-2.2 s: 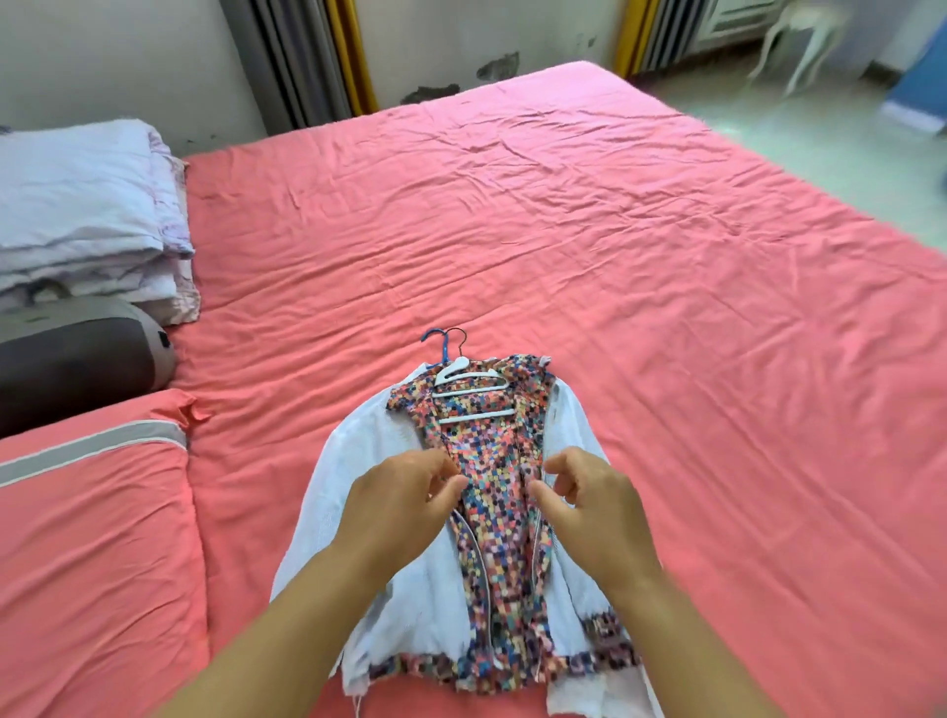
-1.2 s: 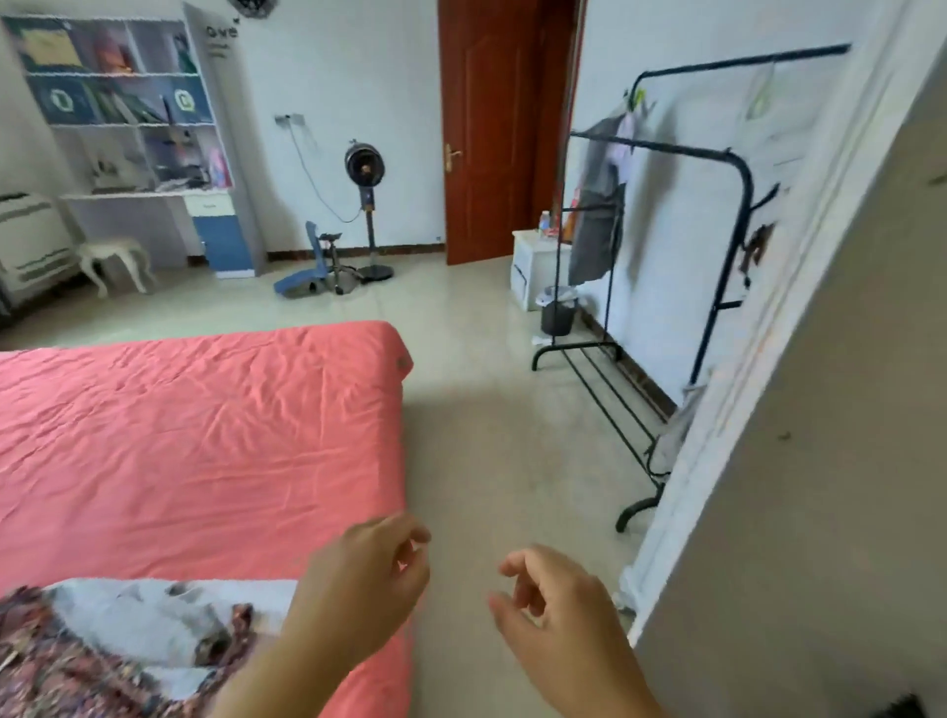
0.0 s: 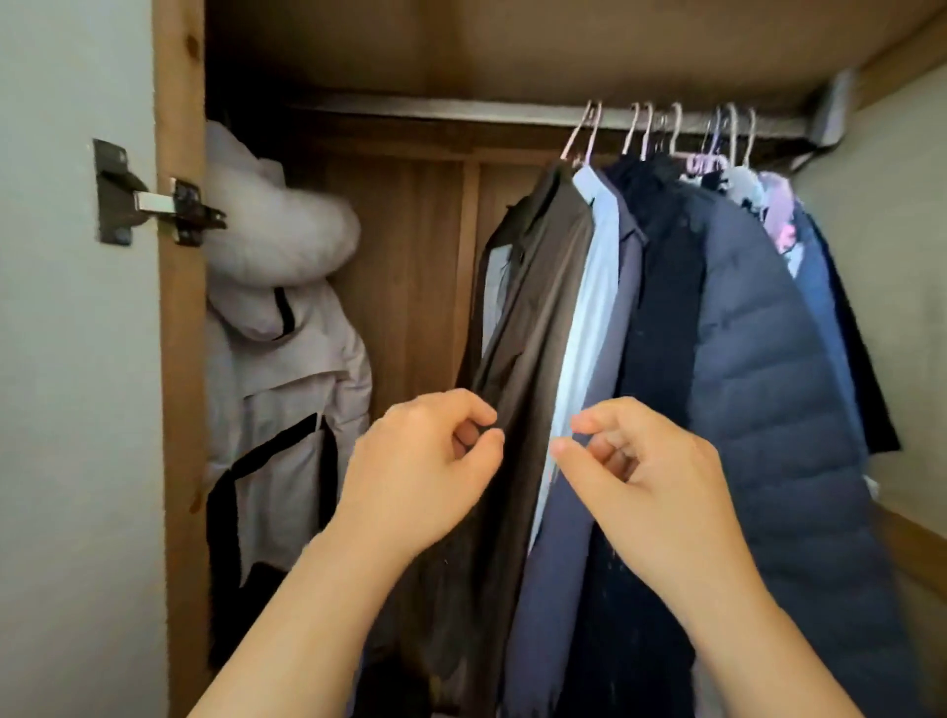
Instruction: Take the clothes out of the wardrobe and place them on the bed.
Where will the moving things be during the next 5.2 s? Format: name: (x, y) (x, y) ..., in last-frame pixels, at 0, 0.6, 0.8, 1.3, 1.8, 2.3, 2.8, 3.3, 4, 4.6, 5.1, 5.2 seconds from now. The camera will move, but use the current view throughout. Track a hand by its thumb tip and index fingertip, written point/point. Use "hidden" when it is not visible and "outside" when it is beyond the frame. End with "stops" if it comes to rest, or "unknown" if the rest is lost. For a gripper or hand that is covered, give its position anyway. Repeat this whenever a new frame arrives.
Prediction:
brown jacket on pink hanger: (518, 400) (518, 400) (538, 372) (544, 345) (561, 352) (573, 515) (522, 701) outside hidden hidden hidden hidden
left hand: (500, 430)/(499, 426) (533, 266)/(525, 243) (529, 242)/(521, 221) (507, 249)/(500, 234) (472, 249)/(466, 239) (417, 298)/(390, 244) (370, 488)/(362, 498) unknown
right hand: (555, 447)/(565, 438) (555, 205)/(575, 192) (558, 196)/(573, 188) (581, 177)/(580, 180) (600, 168)/(615, 182) (702, 348)/(717, 354) (786, 535)/(832, 566) outside unknown

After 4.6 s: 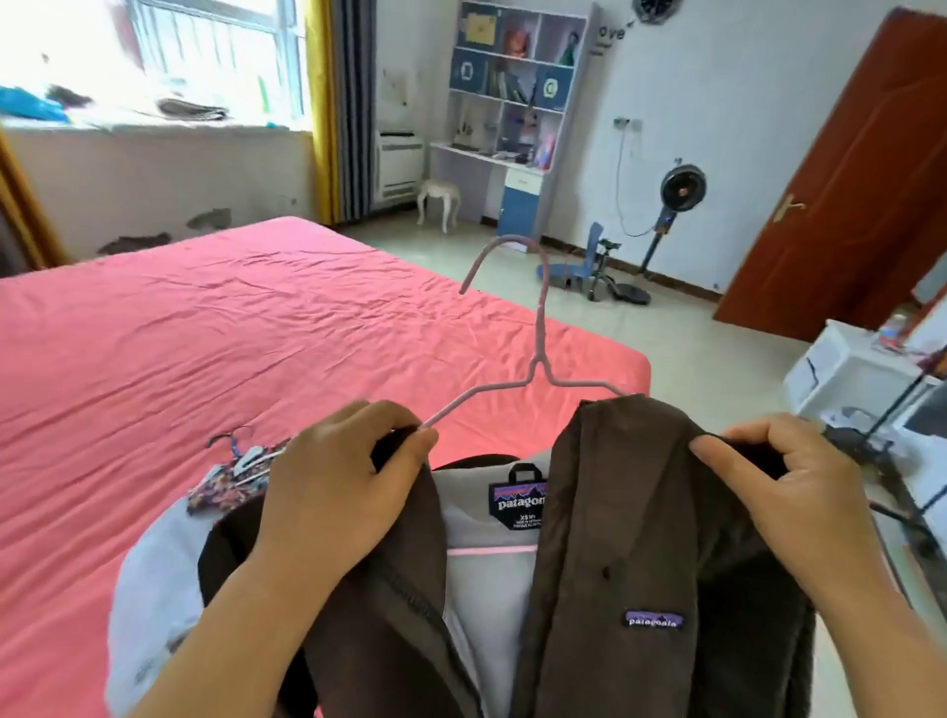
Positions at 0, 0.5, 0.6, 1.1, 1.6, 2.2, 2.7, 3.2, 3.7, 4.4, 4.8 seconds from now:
brown jacket on pink hanger: (562, 637) (388, 588) (364, 596) (316, 604) (314, 638) (342, 664) (342, 664) (342, 664) (342, 664) hidden hidden
left hand: (425, 432)/(424, 438) (262, 426)/(260, 439) (237, 432)/(234, 442) (171, 437)/(170, 445) (176, 484)/(171, 487) (180, 497)/(162, 494) (201, 519)/(195, 507) (371, 575)/(370, 560) outside/(724, 694) unknown
right hand: (692, 447)/(708, 448) (419, 390)/(430, 388) (388, 390)/(400, 390) (307, 399)/(321, 402) (284, 442)/(293, 443) (284, 459)/(290, 444) (299, 482)/(299, 466) (442, 557)/(442, 541) outside unknown

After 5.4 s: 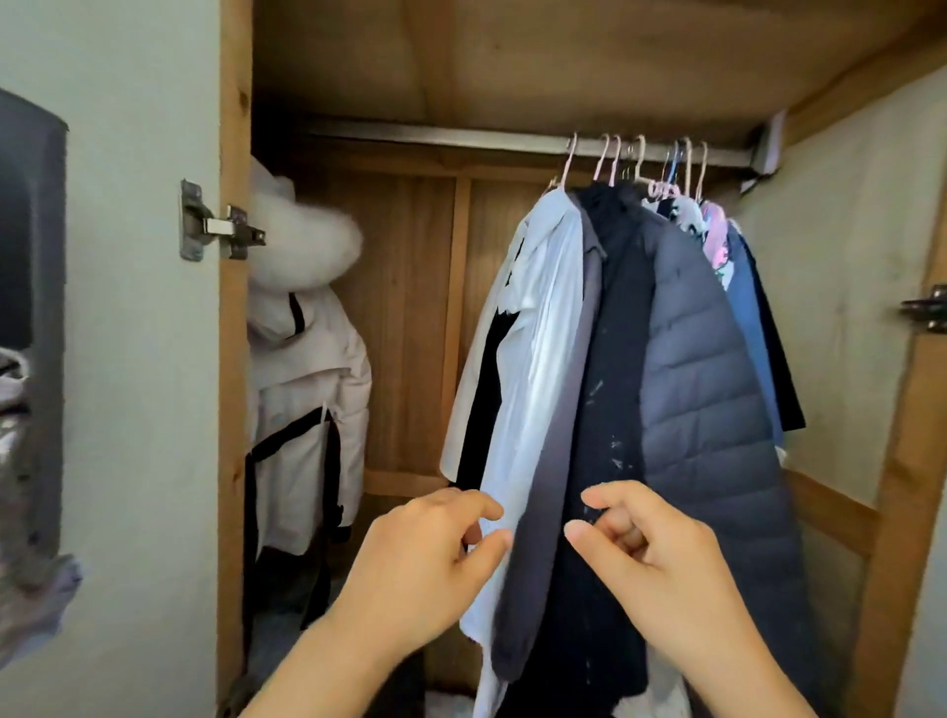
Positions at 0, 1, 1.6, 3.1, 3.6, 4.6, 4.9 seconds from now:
white shirt and black top on wire hanger: (525, 385) (542, 348) (534, 323) outside outside hidden hidden
left hand: (513, 523)/(512, 494) (532, 246)/(528, 229) (514, 245)/(509, 231) (228, 640)/(162, 668) unknown
right hand: (567, 528)/(574, 502) (569, 214)/(570, 211) (573, 184)/(577, 197) (576, 568)/(561, 544) outside unknown

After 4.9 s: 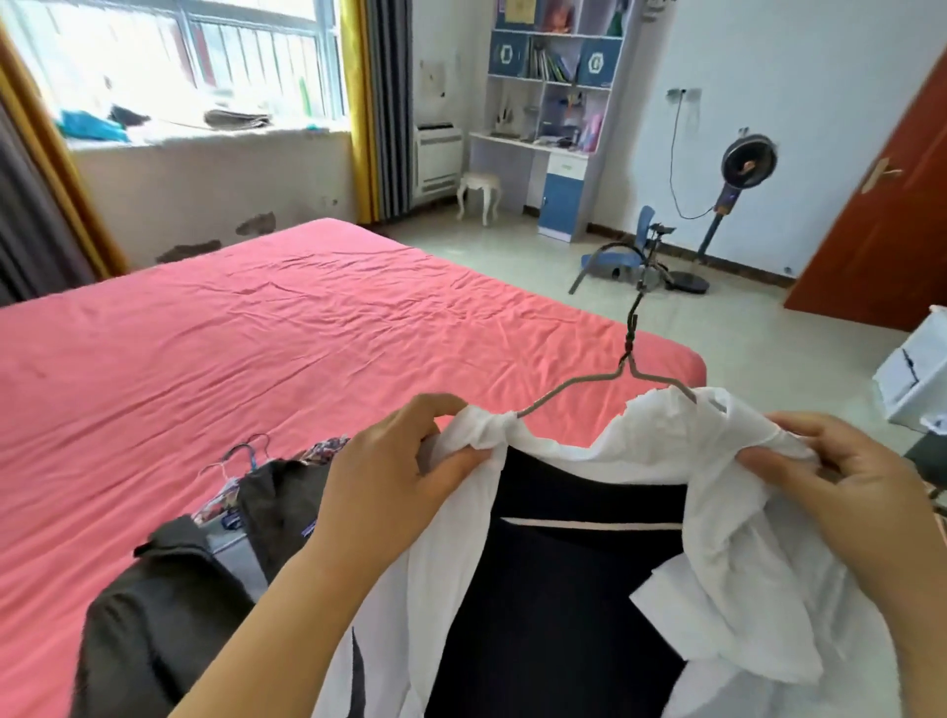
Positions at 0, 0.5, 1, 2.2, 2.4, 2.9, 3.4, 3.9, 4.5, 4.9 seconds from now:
white shirt and black top on wire hanger: (570, 622) (576, 466) (599, 452) (528, 391) (515, 395) (499, 432) (526, 431) stops
left hand: (483, 455)/(469, 414) (529, 342)/(513, 331) (541, 328)/(534, 316) (472, 322)/(467, 318) (460, 328)/(453, 324) (457, 365)/(444, 359) (491, 338)/(482, 337) (547, 339)/(546, 344) (713, 401)/(709, 408) (935, 651)/(912, 647)
right hand: (741, 457)/(752, 431) (657, 338)/(661, 315) (670, 314)/(672, 295) (530, 304)/(532, 297) (514, 313)/(514, 305) (505, 358)/(509, 341) (517, 338)/(515, 334) (576, 341)/(579, 341) (734, 425)/(743, 420) outside

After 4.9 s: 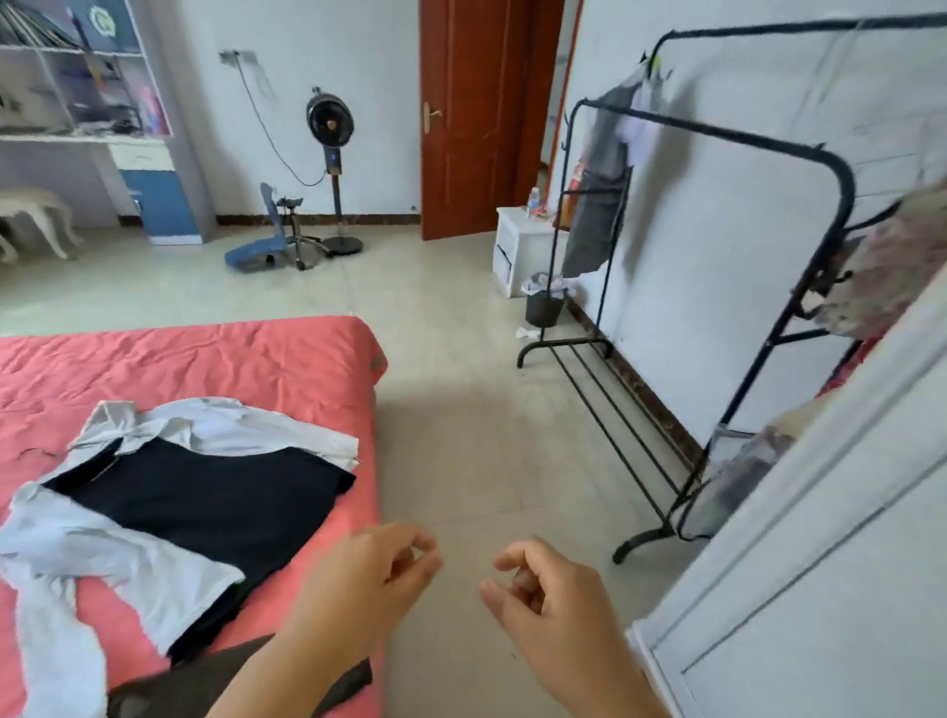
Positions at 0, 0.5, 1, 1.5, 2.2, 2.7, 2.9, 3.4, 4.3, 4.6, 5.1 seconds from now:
left hand: (443, 549)/(440, 550) outside unknown
right hand: (475, 586)/(492, 579) outside unknown

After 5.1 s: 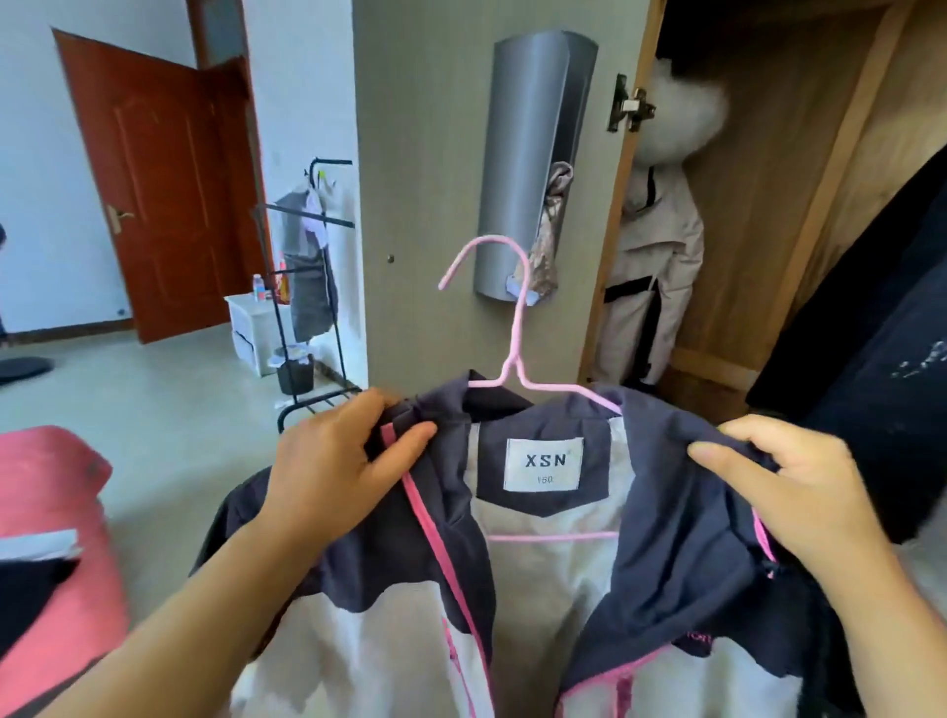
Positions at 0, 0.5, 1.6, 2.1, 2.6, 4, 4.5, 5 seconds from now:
grey and white pink-trimmed jacket on hanger: (540, 607) (176, 640) outside outside outside outside stops
left hand: (427, 428)/(398, 422) outside outside unknown
right hand: (688, 448)/(692, 445) (259, 467)/(287, 465) outside outside outside outside outside (248, 538)/(257, 529)

